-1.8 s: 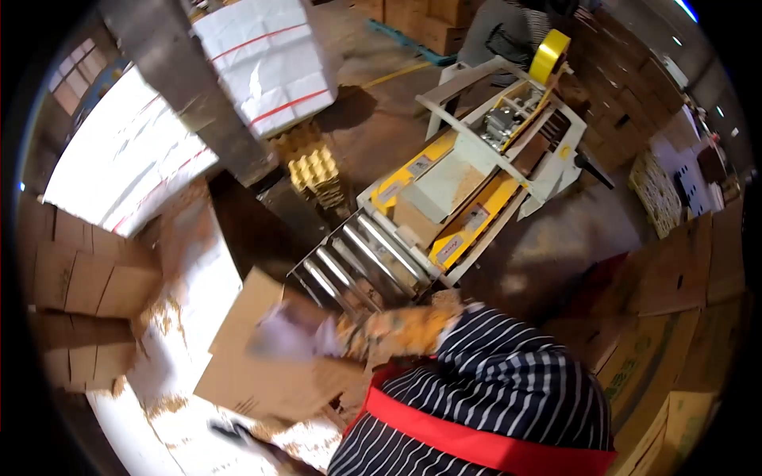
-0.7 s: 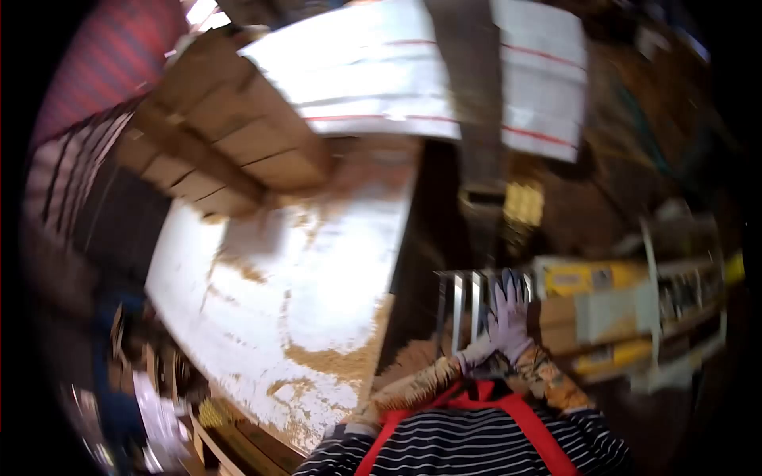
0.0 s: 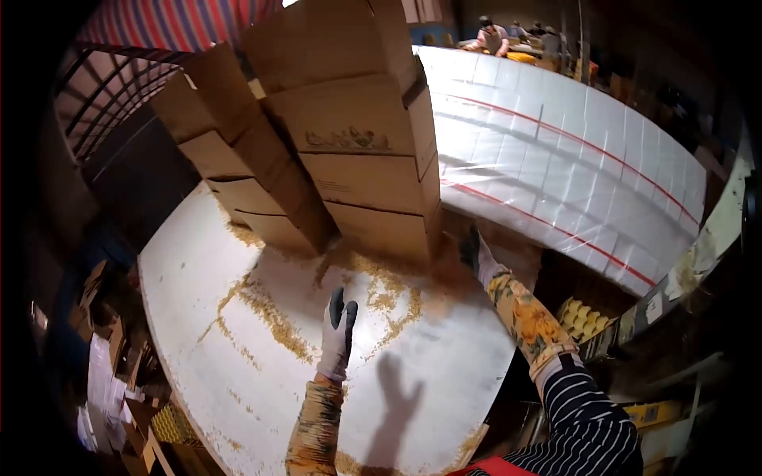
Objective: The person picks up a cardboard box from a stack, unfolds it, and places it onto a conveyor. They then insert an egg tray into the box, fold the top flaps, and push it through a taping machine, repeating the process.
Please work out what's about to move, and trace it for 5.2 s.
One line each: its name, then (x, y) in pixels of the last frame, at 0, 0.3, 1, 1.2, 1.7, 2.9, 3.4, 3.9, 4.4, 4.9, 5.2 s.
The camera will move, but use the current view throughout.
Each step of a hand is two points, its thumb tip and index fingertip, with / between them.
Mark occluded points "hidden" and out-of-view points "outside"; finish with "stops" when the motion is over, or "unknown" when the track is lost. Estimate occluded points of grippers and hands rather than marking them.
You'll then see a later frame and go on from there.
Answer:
brown cardboard box: (331, 42) (331, 42) (331, 72) (335, 75) hidden hidden hidden hidden hidden hidden hidden
brown cardboard box: (355, 121) (355, 121) (363, 157) (382, 195) (504, 425) (447, 370) stops
brown cardboard box: (374, 184) (374, 184) (381, 221) (402, 266) (479, 413) (458, 407) stops
brown cardboard box: (386, 234) (386, 234) (401, 268) (418, 306) (473, 412) (464, 416) stops
left hand: (352, 304)/(341, 290) (361, 299)/(352, 288) (397, 242)/(364, 238) (397, 288)/(367, 275) (478, 459)/(428, 440) unknown
right hand: (476, 228)/(461, 236) (447, 196)/(433, 202) (439, 240)/(429, 241) (449, 279)/(437, 280) (510, 409)/(494, 400) unknown

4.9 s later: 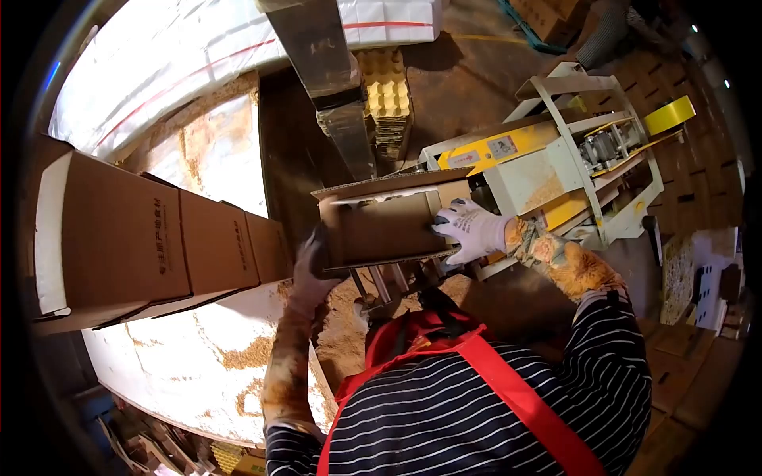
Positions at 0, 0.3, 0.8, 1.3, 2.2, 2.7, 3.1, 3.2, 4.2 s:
brown cardboard box: (393, 221) (388, 216) (407, 224) (437, 204) (474, 206) (488, 213) (488, 225) (491, 225) (447, 428)
left hand: (346, 272)/(327, 238) (352, 254)/(337, 221) (363, 263)/(330, 253) (347, 230)/(347, 222) (346, 223)/(354, 220) (342, 215)/(353, 210) (344, 230)/(349, 223) (352, 227)/(356, 220) (215, 358)/(199, 333)
right hand: (448, 263)/(437, 228) (446, 250)/(434, 220) (404, 267)/(403, 222) (399, 254)/(413, 213) (397, 254)/(407, 213) (379, 266)/(399, 219) (395, 279)/(402, 236) (397, 276)/(408, 233) unknown

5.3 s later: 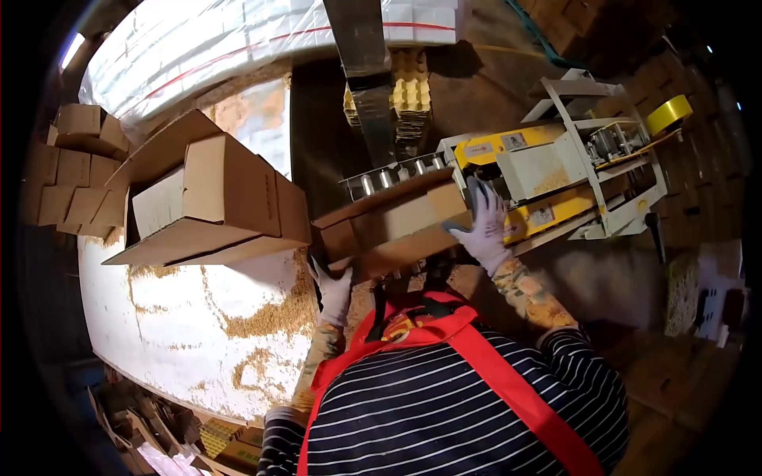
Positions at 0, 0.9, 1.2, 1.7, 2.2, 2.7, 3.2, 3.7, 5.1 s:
brown cardboard box: (393, 226) (436, 206) (426, 195) (423, 229) hidden hidden hidden hidden hidden
brown cardboard box: (202, 196) (202, 196) (202, 196) (196, 187) (381, 202) (377, 224) (439, 190) (446, 191) hidden
brown cardboard box: (283, 226) (283, 226) (283, 226) (283, 226) (283, 226) (283, 226) (283, 226) (249, 213) (472, 197)
left hand: (354, 268)/(337, 254) (401, 238)/(381, 223) (384, 221)/(397, 213) (194, 263)/(194, 248) (332, 245)/(326, 232) (350, 254)/(331, 247) (415, 213)/(403, 205) (220, 286)/(204, 279) (418, 224)/(423, 199)
right hand: (450, 223)/(474, 182) (446, 223)/(458, 187) (428, 191)/(434, 156) (212, 197)/(205, 172) (443, 212)/(444, 205) (398, 190)/(416, 140) (459, 212)/(472, 184) (248, 206)/(252, 196) (438, 182)/(448, 147)

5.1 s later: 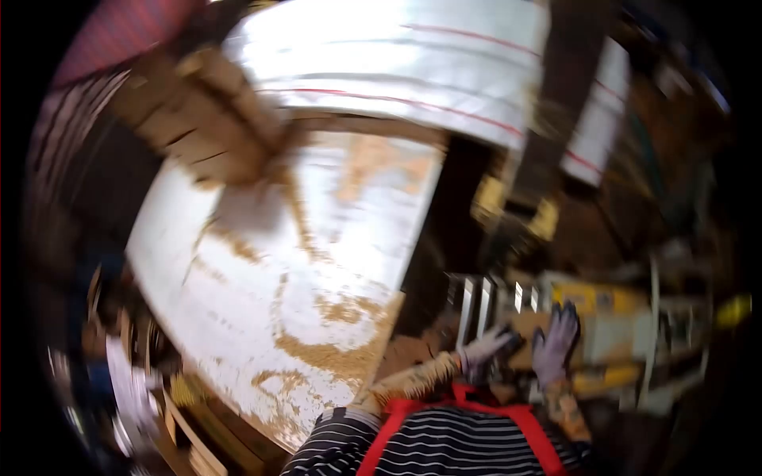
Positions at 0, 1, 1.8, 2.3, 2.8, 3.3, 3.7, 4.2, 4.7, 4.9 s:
brown cardboard box: (141, 89) (141, 89) hidden hidden (159, 107) (197, 128) (158, 120) (120, 174) (117, 174) (83, 222)
brown cardboard box: (176, 119) (176, 119) (192, 124) (201, 127) (185, 128) (221, 153) (194, 137) (216, 172) (283, 256) (214, 337)
brown cardboard box: (205, 140) (205, 140) (254, 153) (223, 145) (216, 156) (242, 177) (237, 178) (266, 214) (333, 287) (277, 325)
brown cardboard box: (236, 163) (236, 163) (273, 168) (261, 169) (253, 184) hidden hidden hidden (374, 296) (350, 304)
stack of three cardboard boxes: (238, 93) (238, 93) (278, 120) (269, 104) (259, 96) (285, 95) (311, 97) (316, 136) (345, 137) (380, 164)
left hand: (500, 351)/(515, 332) (232, 196)/(208, 197) (235, 155)/(217, 158) (224, 159)/(206, 160) (192, 159)/(182, 158) (208, 168)/(210, 163) (217, 194)/(219, 188) (231, 259)/(243, 247) (260, 330)/(275, 307) (261, 395)/(207, 380)
right hand: (537, 331)/(560, 306) (269, 152)/(277, 159) (296, 117)/(293, 112) (303, 122)/(298, 121) (289, 119)/(287, 129) (288, 116)/(287, 124) (294, 119)/(291, 129) (343, 156)/(329, 168) (404, 168)/(383, 173) (405, 169)/(398, 158)

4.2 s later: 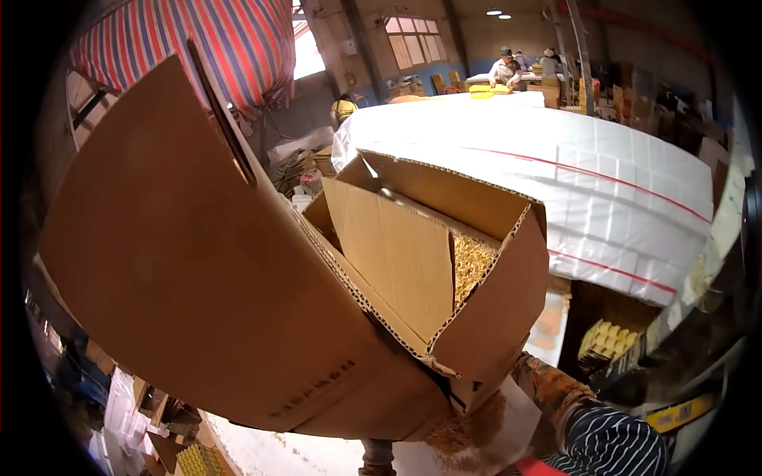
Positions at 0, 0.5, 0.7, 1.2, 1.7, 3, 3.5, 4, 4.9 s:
brown cardboard box: (214, 286) (307, 399) hidden hidden hidden (620, 441) (631, 446) (637, 467) hidden
brown cardboard box: (366, 322) (510, 456) outside outside outside outside outside outside (615, 427)
brown cardboard box: (411, 373) (514, 463) outside stops
brown cardboard box: hidden (492, 445) (462, 452) stops
stack of three cardboard boxes: (446, 274) (495, 288) (521, 318) stops
left hand: (357, 415)/(366, 399) outside unknown
right hand: (508, 317)/(484, 325) (589, 343)/(559, 343) (634, 365)/(615, 347) unknown

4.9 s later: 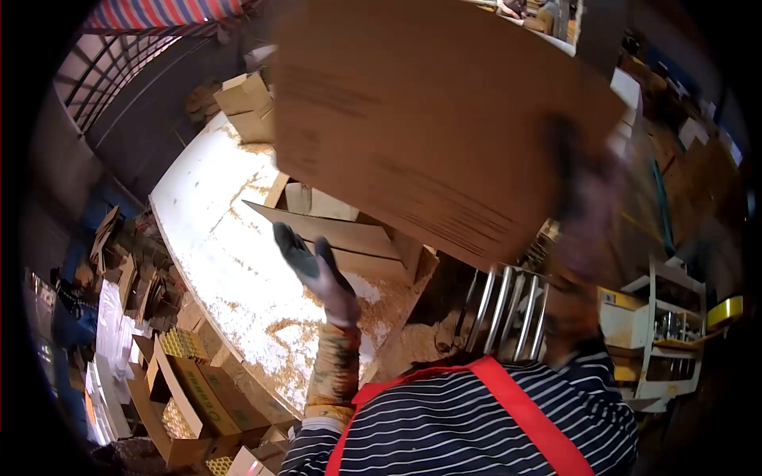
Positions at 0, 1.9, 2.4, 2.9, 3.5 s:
brown cardboard box: (333, 232) (510, 208) (530, 279) (568, 281) (566, 290)
brown cardboard box: (369, 265) (369, 265) (369, 265) (369, 265) (422, 286)
left hand: (326, 239)/(289, 221) (404, 250)/(389, 214) (472, 299)/(459, 278) (536, 300)/(522, 283) (360, 261)/(330, 236)
right hand: (545, 151)/(550, 128) (582, 266)/(590, 240) (529, 283)/(556, 259) (553, 311)/(572, 293) (472, 253)/(470, 253)

